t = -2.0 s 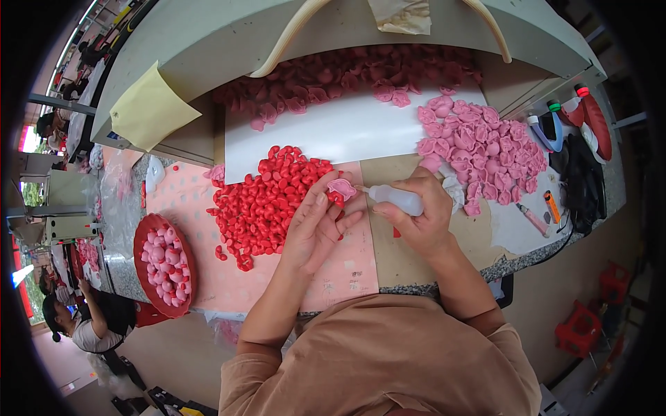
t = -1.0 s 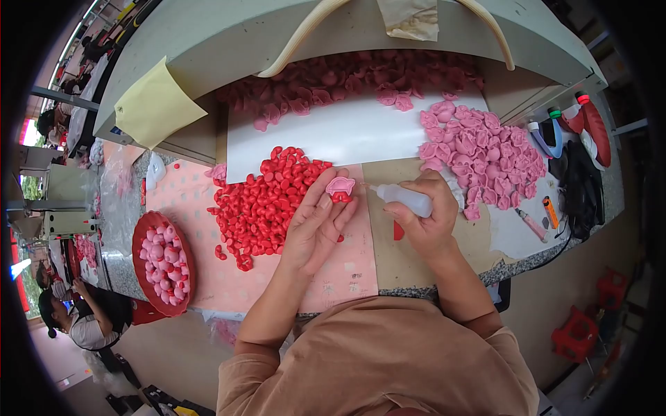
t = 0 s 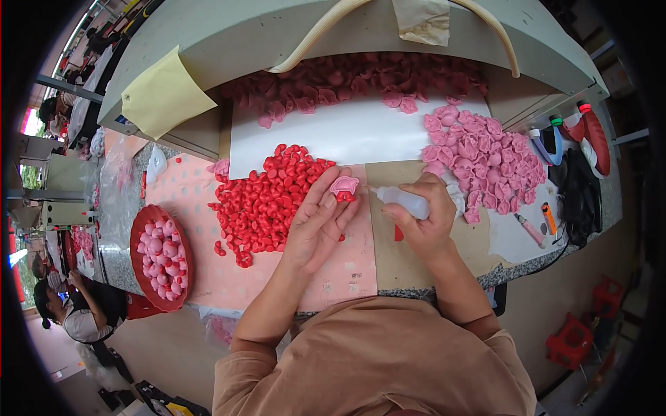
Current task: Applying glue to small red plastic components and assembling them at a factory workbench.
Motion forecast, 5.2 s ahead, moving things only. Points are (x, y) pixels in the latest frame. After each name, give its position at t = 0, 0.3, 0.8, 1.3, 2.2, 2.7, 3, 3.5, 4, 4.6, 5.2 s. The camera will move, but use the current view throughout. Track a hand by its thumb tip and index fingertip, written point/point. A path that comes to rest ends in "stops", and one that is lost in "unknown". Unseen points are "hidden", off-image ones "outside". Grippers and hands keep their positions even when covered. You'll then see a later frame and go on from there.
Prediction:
translucent glue bottle with needle tip: (405, 201) (401, 204) (399, 209) (399, 206) (412, 199) (482, 199) (430, 177) (422, 183) (422, 181) (420, 184) (423, 178)
pink toy half-shell with red feet: (344, 188) (344, 188) (342, 187) (342, 188) (345, 187) (356, 201) (335, 194) (355, 194) (335, 181) (352, 180) (353, 189)
right hand: (383, 207)/(406, 188) (379, 211)/(402, 192) (372, 220)/(397, 196) (375, 217)/(399, 195) (397, 204)/(413, 188) (463, 189)/(474, 187) (430, 179)/(435, 164) (403, 183)/(407, 185) (408, 182)/(409, 172) (410, 186)/(410, 172) (397, 180)/(393, 159)

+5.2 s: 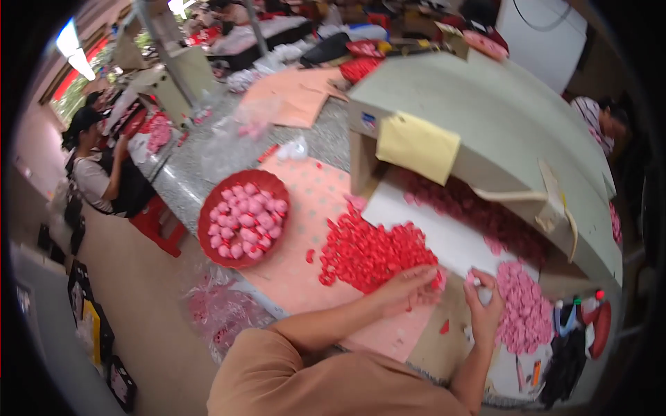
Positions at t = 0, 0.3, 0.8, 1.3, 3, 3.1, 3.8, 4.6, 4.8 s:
translucent glue bottle with needle tip: (484, 294) (466, 294) (458, 300) (457, 301) (459, 297) (458, 297) (457, 297) (450, 303) (455, 303)
pink toy half-shell with red feet: (438, 279) (431, 271) (432, 282) (432, 283) (439, 292) stops
plain pink toy half-shell: (471, 279) (450, 276) (442, 283) (439, 285) (445, 292) (444, 292) (442, 291) stops
left hand: (428, 271)/(439, 268) (424, 261)/(435, 260) (427, 271)/(438, 269) (427, 273)/(437, 271) (434, 287)/(440, 283) (433, 288)/(439, 283) (428, 291)/(434, 283) (432, 292)/(436, 283) (429, 288)/(435, 280)
right hand: (467, 287)/(473, 274) (445, 289)/(454, 269) (439, 294)/(447, 275) (437, 297)/(445, 278) (448, 293)/(437, 282) (447, 294)/(437, 283) (443, 296)/(435, 284) (429, 300)/(440, 280) (431, 300)/(443, 278)

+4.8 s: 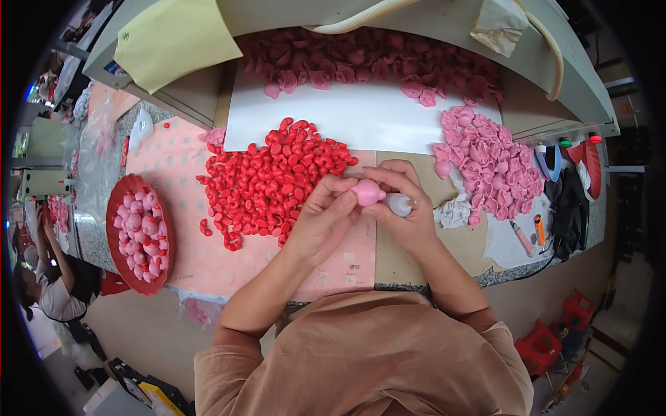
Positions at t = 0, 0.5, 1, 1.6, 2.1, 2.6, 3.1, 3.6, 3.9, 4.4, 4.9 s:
translucent glue bottle with needle tip: (399, 204) (396, 207) (401, 200) (402, 186) (407, 189) (406, 187) (402, 191) stops
pink toy half-shell with red feet: (364, 196) (361, 201) (355, 196) (358, 182) (366, 189) (365, 189) (363, 195) (362, 197) (361, 196) stops
left hand: (351, 200)/(353, 186) (342, 202)/(343, 191) (337, 200)/(344, 183) (340, 186)/(347, 164) (353, 192)/(355, 170) (353, 194)/(356, 175) (354, 201)/(357, 185) (354, 200)/(355, 187) (352, 202)/(354, 185) (351, 196)/(351, 180) (350, 197)/(348, 185)
right hand: (363, 211)/(366, 176) (362, 214)/(365, 186) (371, 202)/(371, 190) (373, 188)/(366, 169) (380, 191)/(370, 170) (379, 193)/(368, 177) (378, 198)/(368, 181) (378, 201)/(368, 186) (376, 200)/(367, 183) (374, 197)/(371, 180) (372, 198)/(369, 186)

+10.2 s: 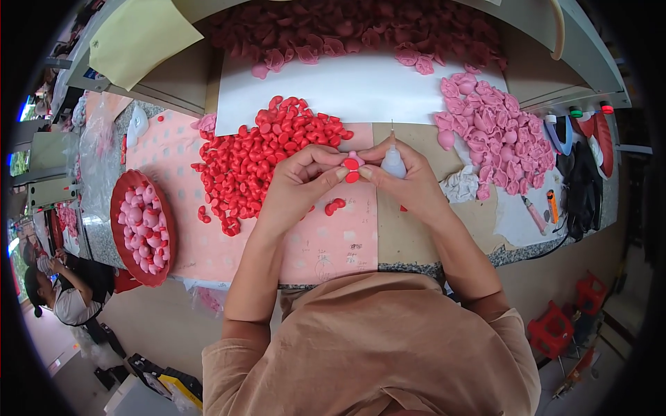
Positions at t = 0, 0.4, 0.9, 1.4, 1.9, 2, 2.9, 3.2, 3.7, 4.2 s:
translucent glue bottle with needle tip: (393, 164) (411, 164) (415, 158) (415, 159) (411, 161) (413, 161) (404, 166) (403, 167) (403, 174) (403, 168)
pink toy half-shell with red feet: (352, 167) (371, 166) (374, 163) (373, 163) (371, 164) (372, 163) (365, 167) (363, 168) (361, 160) (361, 159)
plain pink toy half-shell: (355, 159) (373, 158) (374, 153) (373, 153) (371, 154) (372, 153) (366, 160) (364, 161) (365, 155) (364, 154)
left hand: (344, 172)/(344, 162) (360, 172)/(357, 164) (361, 170)/(357, 161) (362, 170)/(358, 162) (361, 170)/(357, 164) (361, 169)/(357, 164) (352, 171)/(353, 160) (350, 172)/(353, 160) (363, 177)/(360, 144) (347, 162)/(352, 142)
right hand: (369, 171)/(368, 160) (385, 166)/(384, 159) (391, 159)/(389, 152) (391, 159)/(388, 152) (386, 162)/(386, 152) (387, 161)/(387, 152) (376, 171)/(376, 158) (376, 172)/(375, 158) (375, 171)/(378, 154) (373, 171)/(375, 147)

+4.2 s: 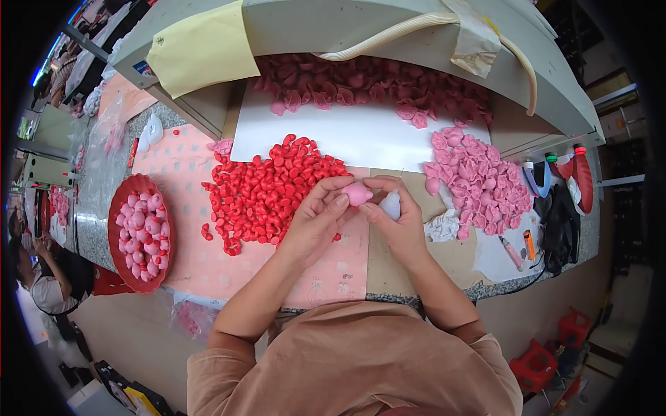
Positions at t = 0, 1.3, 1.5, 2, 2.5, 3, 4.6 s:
translucent glue bottle with needle tip: (390, 206) (392, 200) (393, 201) (391, 200) (402, 200) (404, 192) (415, 191)
left hand: (343, 198)/(349, 181) (347, 206)/(353, 188) (349, 206)/(354, 190) (351, 207)/(354, 187) (358, 213)/(354, 182) (359, 218)/(355, 187) (359, 218)/(356, 190)
right hand: (364, 207)/(367, 187) (368, 206)/(364, 190) (368, 208)/(364, 191) (366, 207)/(362, 190) (401, 179)/(382, 176) (387, 197)/(396, 180) (407, 188)/(414, 190)

